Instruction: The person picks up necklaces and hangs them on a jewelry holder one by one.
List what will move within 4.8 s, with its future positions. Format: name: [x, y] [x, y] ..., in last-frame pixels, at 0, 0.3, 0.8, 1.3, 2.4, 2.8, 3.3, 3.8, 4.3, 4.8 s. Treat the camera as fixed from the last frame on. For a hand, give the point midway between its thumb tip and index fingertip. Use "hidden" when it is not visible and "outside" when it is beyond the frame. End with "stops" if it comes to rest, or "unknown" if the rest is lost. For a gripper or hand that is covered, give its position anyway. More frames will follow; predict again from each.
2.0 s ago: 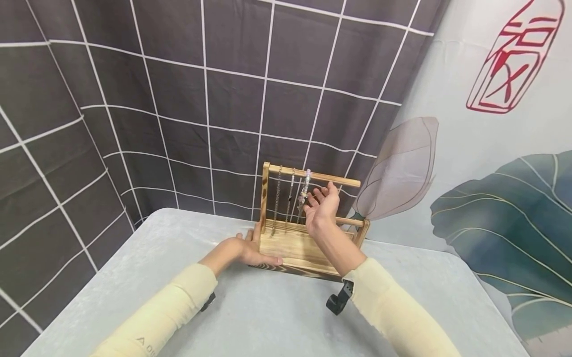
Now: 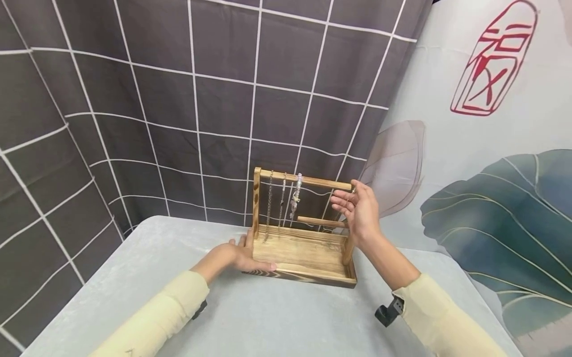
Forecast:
thin gold necklace with small pendant: [328, 213] [327, 210] [324, 212] [316, 208] [311, 206] stops
right hand: [359, 182] [355, 178] [342, 174] [326, 174] [324, 200] [310, 227] [318, 261] [320, 264] [301, 262] [309, 256]

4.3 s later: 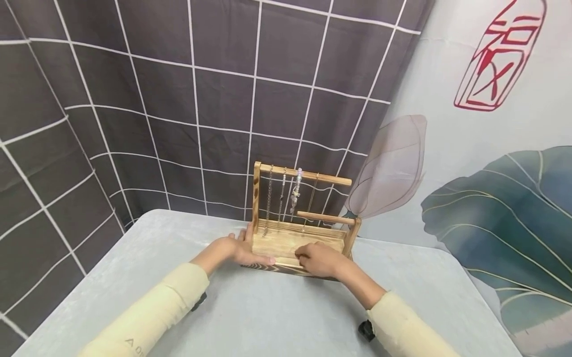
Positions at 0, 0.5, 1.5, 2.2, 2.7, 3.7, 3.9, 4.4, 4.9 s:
fine silver chain necklace: hidden [303, 255] [303, 255] [306, 253] [305, 251] [307, 249] [310, 250] [315, 245] [335, 236]
right hand: [300, 257] [309, 251] [309, 254] [311, 253] [312, 245] [318, 238] [321, 243] [331, 230] [343, 208]

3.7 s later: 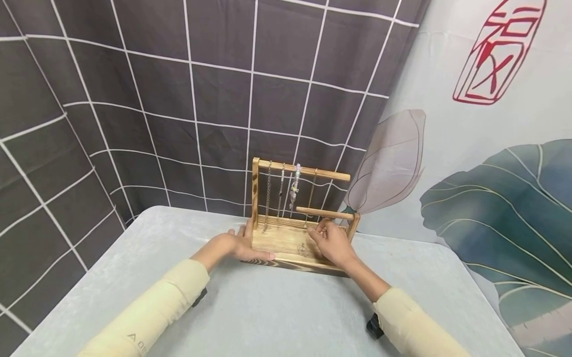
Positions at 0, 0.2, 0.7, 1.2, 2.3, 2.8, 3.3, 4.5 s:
fine silver chain necklace: [307, 245] [309, 245] [314, 240] [334, 231] [372, 207] [387, 201] [382, 197] [355, 197]
right hand: [317, 234] [320, 238] [329, 225] [341, 203] [384, 174] [400, 164] [396, 161] [367, 164]

